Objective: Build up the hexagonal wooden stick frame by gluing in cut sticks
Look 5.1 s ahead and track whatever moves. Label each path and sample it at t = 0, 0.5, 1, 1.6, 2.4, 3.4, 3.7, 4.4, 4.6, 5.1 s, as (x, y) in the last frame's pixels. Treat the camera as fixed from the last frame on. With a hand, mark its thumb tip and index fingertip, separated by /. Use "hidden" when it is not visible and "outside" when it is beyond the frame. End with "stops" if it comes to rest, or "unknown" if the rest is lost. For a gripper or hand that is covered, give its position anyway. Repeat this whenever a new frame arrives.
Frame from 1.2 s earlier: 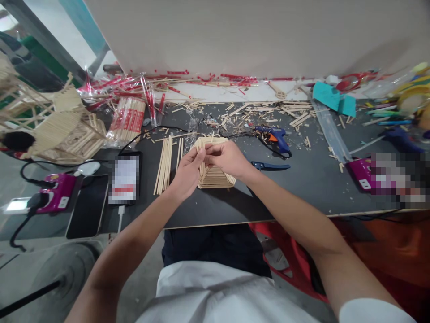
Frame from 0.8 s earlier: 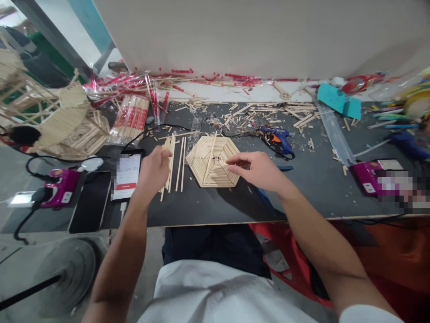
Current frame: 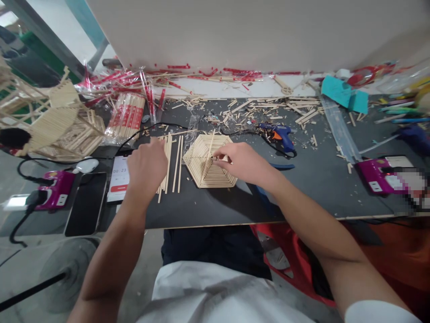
blue-handled cutter: (263, 182) (263, 182) (263, 182) (263, 182) (263, 182) (263, 182) (263, 182) (263, 182) (263, 182) (264, 170)
short wooden stick pieces: (174, 149) (202, 146) (211, 150) (214, 160) (214, 162) (202, 148) (204, 148) (202, 148) (200, 152) (203, 160)
long wooden stick: (210, 150) (208, 147) (217, 143) (221, 135) (220, 135) (198, 124) (198, 121) (198, 119) (206, 128) (213, 133)
left hand: (167, 144)/(165, 153) (201, 140)/(202, 151) (220, 148)/(218, 159) (227, 149)/(227, 158) (229, 146)/(230, 158) (210, 134)/(215, 142) (212, 134)/(216, 143) (212, 136)/(214, 144) (211, 145)/(212, 151) (215, 154)/(216, 161)
right hand: (217, 162)/(213, 161) (213, 150)/(211, 155) (221, 141)/(218, 144) (213, 141)/(215, 153) (215, 140)/(213, 150) (206, 163)/(204, 142) (206, 162)/(206, 143) (211, 162)/(210, 140) (241, 165)/(247, 145) (270, 182)/(264, 173)

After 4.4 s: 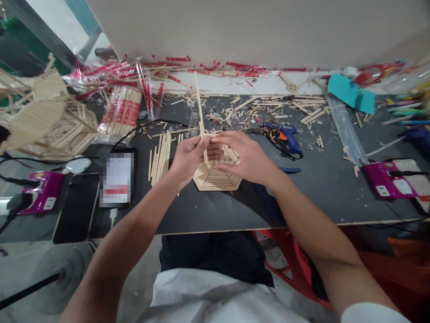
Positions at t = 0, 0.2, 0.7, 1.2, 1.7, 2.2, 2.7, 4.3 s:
blue-handled cutter: (266, 187) (266, 187) (271, 173) (251, 162) (242, 163) (238, 167) (239, 168) (263, 171)
short wooden stick pieces: (204, 149) (202, 153) (205, 161) (210, 169) (208, 172) (207, 173) (201, 175) (199, 140)
long wooden stick: (200, 117) (208, 126) (216, 133) (226, 143) (225, 149) (223, 154) (254, 107) (243, 103)
left hand: (215, 135)/(217, 144) (214, 145)/(214, 152) (218, 156)/(218, 162) (226, 168)/(222, 174) (228, 172)/(222, 178) (227, 175)/(217, 180) (222, 175)/(213, 181) (207, 136)/(207, 140)
right hand: (214, 164)/(212, 140) (245, 167)/(251, 145) (276, 186)/(269, 175) (251, 181)/(253, 181) (239, 177)/(248, 183) (234, 176)/(247, 183) (238, 176)/(247, 183) (233, 106)/(231, 110)

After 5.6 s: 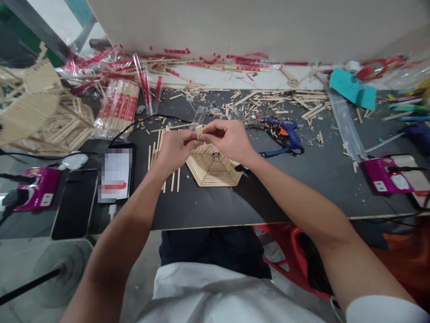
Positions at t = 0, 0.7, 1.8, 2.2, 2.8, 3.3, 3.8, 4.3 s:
short wooden stick pieces: (199, 132) (201, 131) (217, 156) (228, 149) (266, 137) (261, 134) (261, 135) (253, 128)
long wooden stick: (200, 131) (203, 130) (221, 153) (236, 146) (275, 134) (269, 132) (270, 133) (272, 122)
left hand: (201, 142)/(198, 149) (201, 141)/(198, 148) (226, 160)/(218, 161) (227, 155)/(224, 160) (235, 147)/(236, 149) (256, 143)/(251, 147) (255, 143)/(248, 148) (251, 143)/(250, 152)
right hand: (198, 137)/(201, 137) (199, 136)/(201, 137) (210, 145)/(215, 150) (225, 148)/(230, 150) (267, 131)/(269, 136) (260, 134)/(262, 138) (261, 135)/(263, 139) (250, 126)/(252, 136)

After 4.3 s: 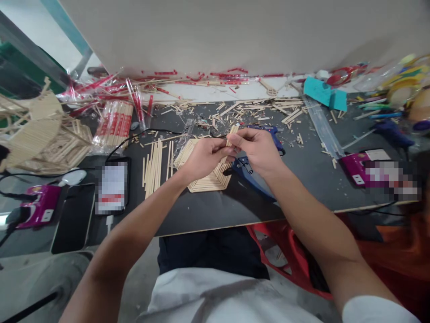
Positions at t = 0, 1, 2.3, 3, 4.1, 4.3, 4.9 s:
blue-handled cutter: (250, 175) (250, 175) (227, 159) (225, 159) (259, 166) (264, 168) (264, 169)
short wooden stick pieces: (231, 137) (200, 167) (199, 170) (198, 170) (141, 163) (134, 163) (146, 160)
long wooden stick: (232, 135) (202, 162) (201, 165) (200, 167) hidden hidden hidden
left hand: (232, 150)/(233, 158) (212, 166)/(208, 170) (210, 173)/(203, 178) (210, 174)/(203, 179) unknown
right hand: (226, 136)/(232, 144) (251, 190)/(250, 152) (232, 171)/(235, 173) (225, 169)/(242, 173) (255, 175)/(269, 167) (260, 177)/(276, 168) (260, 178)/(277, 168)

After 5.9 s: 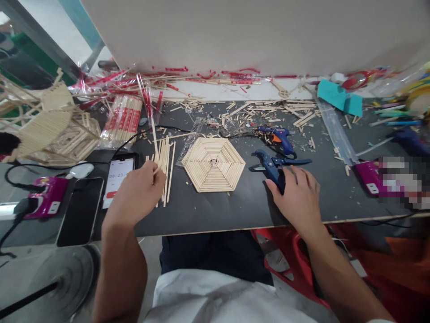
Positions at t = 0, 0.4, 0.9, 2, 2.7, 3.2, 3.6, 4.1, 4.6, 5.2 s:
short wooden stick pieces: (197, 150) (217, 146) (215, 148) hidden hidden hidden hidden hidden (215, 160) (215, 164)
long wooden stick: (155, 139) (230, 115) (225, 126) (221, 124) (218, 123) (222, 121) (223, 121) (221, 120) (221, 126) (220, 135)
left hand: (160, 171)/(159, 182) (217, 145)/(215, 155) (212, 154)/(214, 161) (211, 148)/(216, 152) (207, 149)/(214, 151) (211, 147)/(218, 146) (210, 147)/(217, 147) (214, 148)/(218, 150) (226, 150)/(227, 158) (225, 150)/(226, 158)
right hand: (269, 180)/(282, 167) (221, 137)/(219, 139) (212, 145)/(209, 148) (209, 140)/(212, 145) (209, 139)/(211, 146) (212, 137)/(215, 143) (213, 137)/(215, 143) (212, 139)/(215, 144) (212, 138)/(221, 145) (211, 142)/(219, 149)

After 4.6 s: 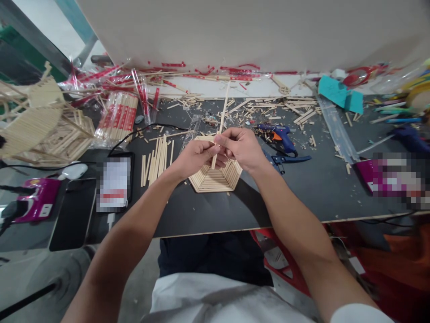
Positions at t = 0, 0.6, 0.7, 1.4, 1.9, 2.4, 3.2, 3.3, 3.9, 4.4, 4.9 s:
blue-handled cutter: (277, 167) (277, 167) (277, 167) (277, 167) (270, 161) (241, 154) (235, 156) (235, 156) (233, 157) (238, 157) (270, 163)
short wooden stick pieces: (214, 160) (214, 163) (213, 163) (206, 164) (205, 164) (207, 171) (207, 172) (208, 173) (207, 174) (201, 174) (199, 165)
long wooden stick: (221, 124) (219, 133) (219, 133) (215, 134) (214, 135) (222, 144) (220, 147) (221, 148) (220, 150) (215, 52) hidden
left hand: (225, 148)/(227, 157) (225, 149)/(226, 158) (223, 150)/(224, 158) (217, 152)/(216, 160) (213, 153)/(214, 160) (217, 161)/(219, 169) (219, 163)/(219, 170) (219, 164)/(219, 171) (217, 165)/(218, 174) (218, 168)/(213, 175) (209, 154)/(208, 163)
right hand: (211, 136)/(221, 144) (210, 140)/(219, 148) (208, 140)/(216, 148) (276, 189)/(277, 157) (270, 171)/(272, 173) (240, 166)/(243, 170) (236, 165)/(246, 169) (234, 165)/(246, 171) (231, 163)/(246, 172) (237, 165)/(250, 169) (268, 169)/(283, 157)

